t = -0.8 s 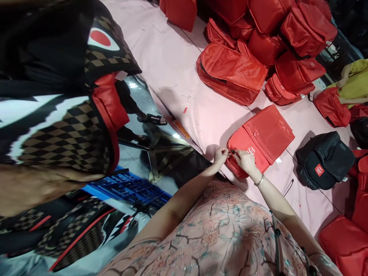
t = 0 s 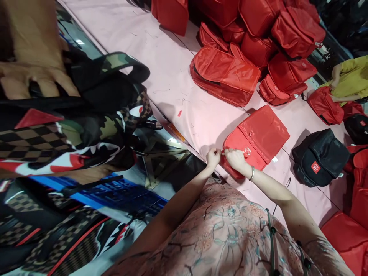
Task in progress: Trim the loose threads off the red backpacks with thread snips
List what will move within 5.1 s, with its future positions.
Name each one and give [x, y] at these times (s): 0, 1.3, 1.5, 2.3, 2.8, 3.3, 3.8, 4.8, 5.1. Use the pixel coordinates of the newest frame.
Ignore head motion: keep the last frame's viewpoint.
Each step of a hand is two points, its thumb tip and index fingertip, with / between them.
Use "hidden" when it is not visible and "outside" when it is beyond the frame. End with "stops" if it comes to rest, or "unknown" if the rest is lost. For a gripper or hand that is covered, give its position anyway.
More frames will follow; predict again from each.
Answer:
red inside-out backpack: [256, 142] [263, 149] [263, 148] [262, 149] [262, 158] [260, 149] [250, 145] [257, 149] [258, 155]
black thread snips: [226, 152] [243, 151] [243, 150] [242, 153] [238, 155] [238, 155] [248, 147] [231, 149] [234, 145]
left hand: [220, 150]/[220, 153] [236, 150]/[235, 153] [236, 150]/[235, 152] [236, 153]/[237, 155] [233, 157]/[235, 154] [236, 159]/[236, 157] unknown
right hand: [228, 155]/[227, 155] [244, 153]/[245, 151] [244, 153]/[245, 150] [248, 148]/[243, 154] [245, 150]/[241, 153] [244, 152]/[241, 155] [244, 148]/[245, 143] [232, 149]/[231, 144] [233, 147]/[233, 142]

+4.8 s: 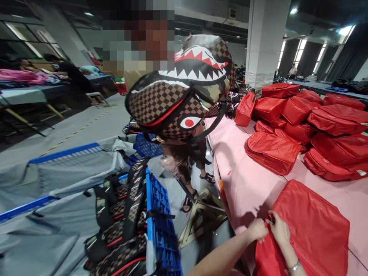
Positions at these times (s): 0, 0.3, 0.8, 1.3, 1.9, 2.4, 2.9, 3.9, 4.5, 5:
red inside-out backpack: [305, 234] [305, 245] [306, 233] [306, 232] [306, 233] [305, 234] [302, 238] [300, 235] stops
black thread snips: [269, 221] [272, 216] [280, 224] [274, 233] [272, 239] [279, 241] outside outside outside outside
left hand: [267, 233]/[267, 241] [265, 233]/[265, 241] [266, 234]/[268, 237] [265, 235]/[267, 236] [263, 230]/[262, 232] [257, 220]/[257, 224] [282, 223]/[280, 206] [286, 223]/[287, 223] [281, 230]/[285, 225] outside
right hand: [270, 221]/[269, 213] [270, 218]/[271, 211] [281, 229]/[282, 224] [276, 237]/[276, 233] [276, 242]/[274, 239] [282, 246]/[280, 243] outside outside outside outside

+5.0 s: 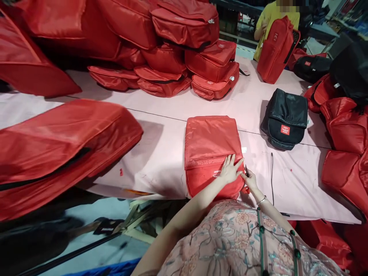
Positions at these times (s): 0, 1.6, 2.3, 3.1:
red inside-out backpack: [214, 156] [228, 160] [225, 154] [219, 146]
black thread snips: [247, 171] [263, 150] [233, 170] [234, 174]
left hand: [240, 171]/[241, 159] [216, 182]/[212, 170] [206, 166]/[204, 163] [226, 165]/[220, 165]
right hand: [242, 173]/[241, 169] [259, 150]/[259, 149] [230, 170]/[229, 166] [234, 177]/[234, 175]

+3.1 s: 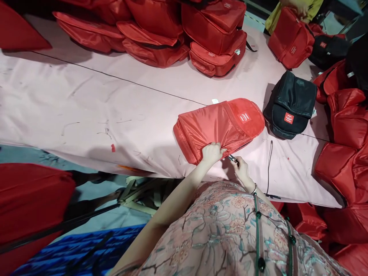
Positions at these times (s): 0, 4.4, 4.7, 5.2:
red inside-out backpack: [220, 129] [201, 125] [206, 125] [208, 125]
black thread snips: [233, 159] [227, 128] [232, 128] [235, 130]
left hand: [226, 149]/[219, 148] [186, 159]/[183, 145] [190, 141]/[190, 134] [191, 142]/[189, 135]
right hand: [233, 161]/[233, 160] [220, 130]/[224, 133] [224, 131]/[226, 135] [226, 133]/[229, 136]

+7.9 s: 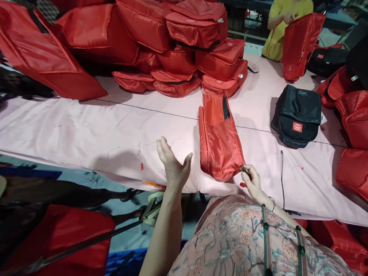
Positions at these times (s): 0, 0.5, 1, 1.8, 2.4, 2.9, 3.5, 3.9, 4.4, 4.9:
red inside-out backpack: [220, 139] [212, 142] [207, 156] [208, 156] [208, 156] [221, 153] [234, 147] [233, 141] stops
black thread snips: [246, 170] [242, 169] [240, 153] [242, 154] [244, 155] [256, 148] [247, 177] [265, 156] [231, 169] [228, 173]
right hand: [242, 173]/[241, 170] [237, 168]/[235, 162] [235, 153]/[234, 154] unknown

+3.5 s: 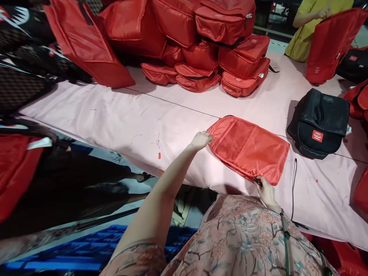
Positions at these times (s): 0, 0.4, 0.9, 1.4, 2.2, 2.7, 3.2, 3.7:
black thread snips: [258, 182] [279, 163] [244, 172] [241, 176] [237, 174] [229, 172] [233, 174] [224, 176]
left hand: [211, 142]/[211, 144] [217, 158]/[218, 161] [231, 169]/[229, 171] [233, 171]/[231, 173] [225, 164]/[223, 164] [226, 164]/[223, 164] [209, 158]/[208, 161] [219, 170]/[218, 170]
right hand: [259, 184]/[256, 179] [278, 162]/[278, 160] [244, 175]/[243, 173] [241, 179]/[242, 178] [236, 176]/[237, 175] [229, 175]/[231, 173] [232, 175]/[233, 173] [229, 175]/[227, 169]

